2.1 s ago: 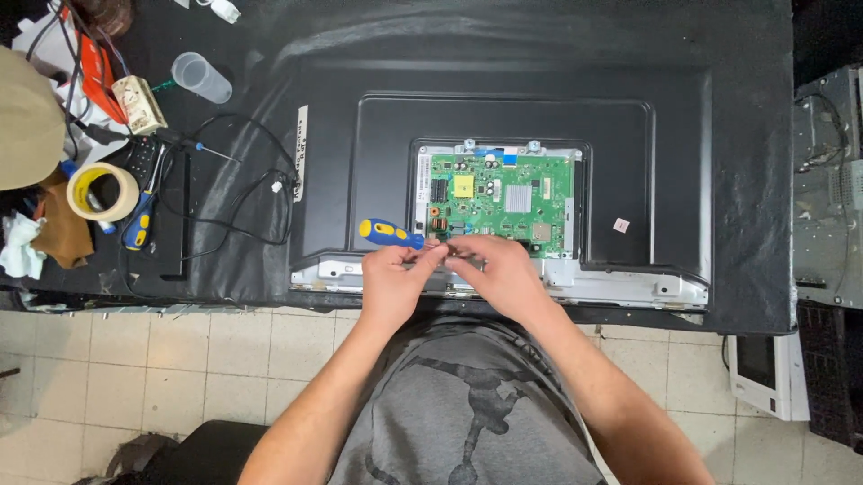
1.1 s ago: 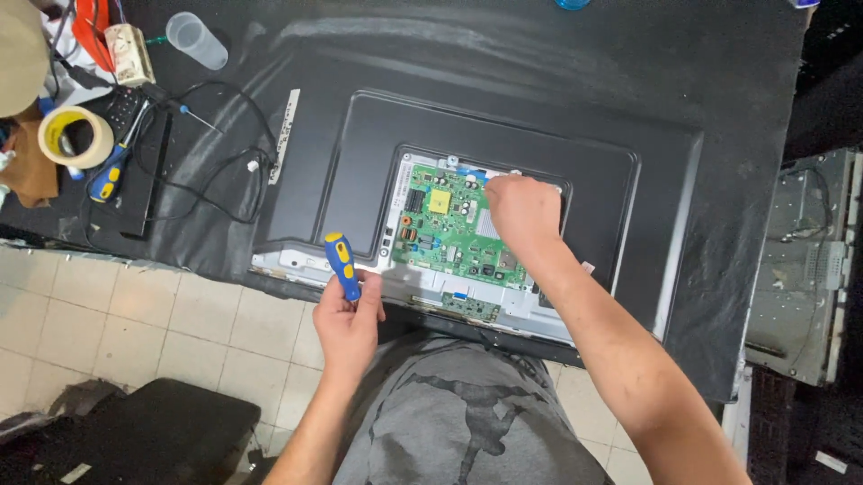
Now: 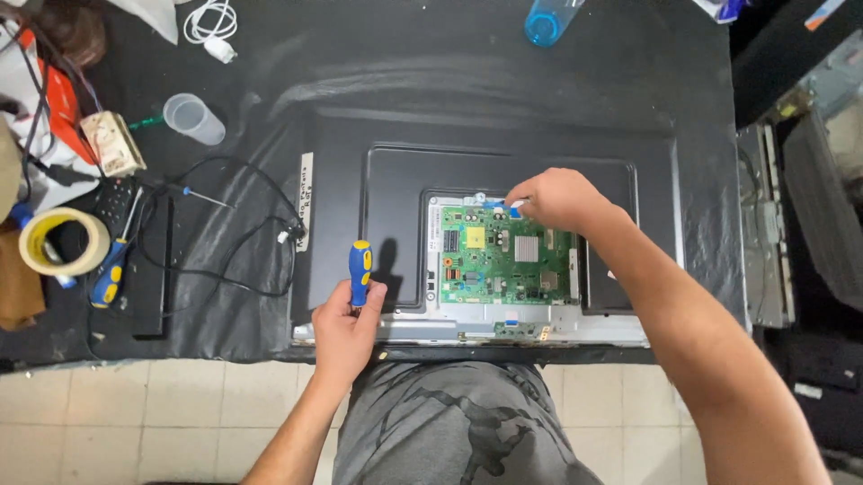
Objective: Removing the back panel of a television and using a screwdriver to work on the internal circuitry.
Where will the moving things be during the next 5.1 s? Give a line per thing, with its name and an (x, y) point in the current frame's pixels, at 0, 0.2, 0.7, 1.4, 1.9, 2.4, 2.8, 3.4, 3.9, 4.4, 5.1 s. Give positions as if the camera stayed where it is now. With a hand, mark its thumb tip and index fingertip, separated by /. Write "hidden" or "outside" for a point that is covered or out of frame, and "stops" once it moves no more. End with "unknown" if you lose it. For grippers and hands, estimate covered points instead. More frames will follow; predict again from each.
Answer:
blue and yellow screwdriver: (359, 287) (372, 297) (412, 317) (416, 279) (432, 247) (476, 240) (583, 179) (584, 176) (613, 193) (596, 200) (591, 204)
left hand: (378, 288)/(377, 295) (391, 297)/(392, 306) (430, 315)/(431, 319) (428, 285)/(433, 294) (441, 254)/(444, 269) (492, 252)/(488, 245) (592, 193)/(577, 183) (594, 191)/(575, 180) (608, 208)/(589, 201) (578, 212)/(571, 211) (581, 210)/(566, 209)
right hand: (522, 209)/(516, 208) (516, 204)/(513, 207) (506, 210)/(507, 207) (502, 205)/(502, 206) (503, 204)/(504, 210) (556, 156)/(546, 154) (634, 211)/(627, 187) (677, 186)/(648, 196) (618, 176)/(654, 211) (617, 202)/(625, 184) (607, 193)/(636, 196)

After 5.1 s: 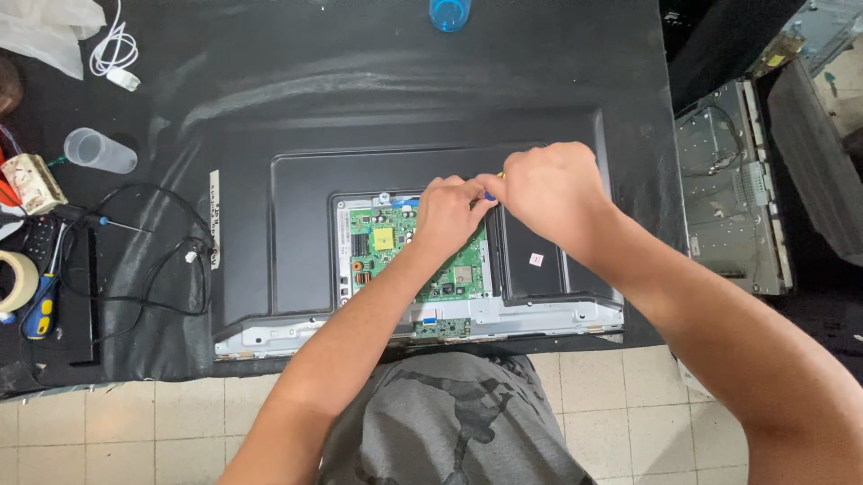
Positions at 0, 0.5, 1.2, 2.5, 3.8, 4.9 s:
blue and yellow screwdriver: (489, 194) (482, 182) (493, 173) (484, 276) (501, 291) (501, 296)
left hand: (491, 201)/(478, 201) (485, 199)/(474, 204) (491, 198)/(481, 197) (487, 290)/(477, 286) (499, 291)/(496, 288) (494, 298)/(501, 295)
right hand: (486, 184)/(523, 183) (477, 192)/(487, 160) (486, 178)/(480, 163) (569, 242)/(565, 281) (504, 311)/(493, 286) (503, 310)/(492, 290)

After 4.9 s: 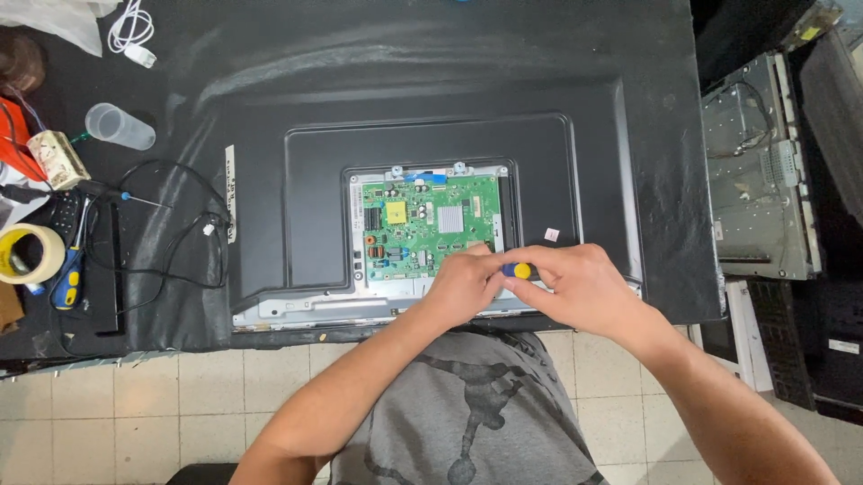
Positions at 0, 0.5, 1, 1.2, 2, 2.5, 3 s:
blue and yellow screwdriver: (511, 269) (513, 269) (509, 266) (494, 260) (417, 259) (361, 267) (254, 285)
left hand: (504, 274)/(511, 270) (506, 273)/(507, 268) (513, 275)/(513, 265) (503, 269)/(490, 277) (419, 256)/(422, 246) (366, 259)/(364, 251) (234, 269)/(240, 271)
right hand: (512, 282)/(501, 262) (512, 282)/(500, 262) (509, 280)/(498, 255) (512, 268)/(503, 237) (506, 277)/(508, 279) (510, 274)/(510, 293) (477, 266)/(485, 273)

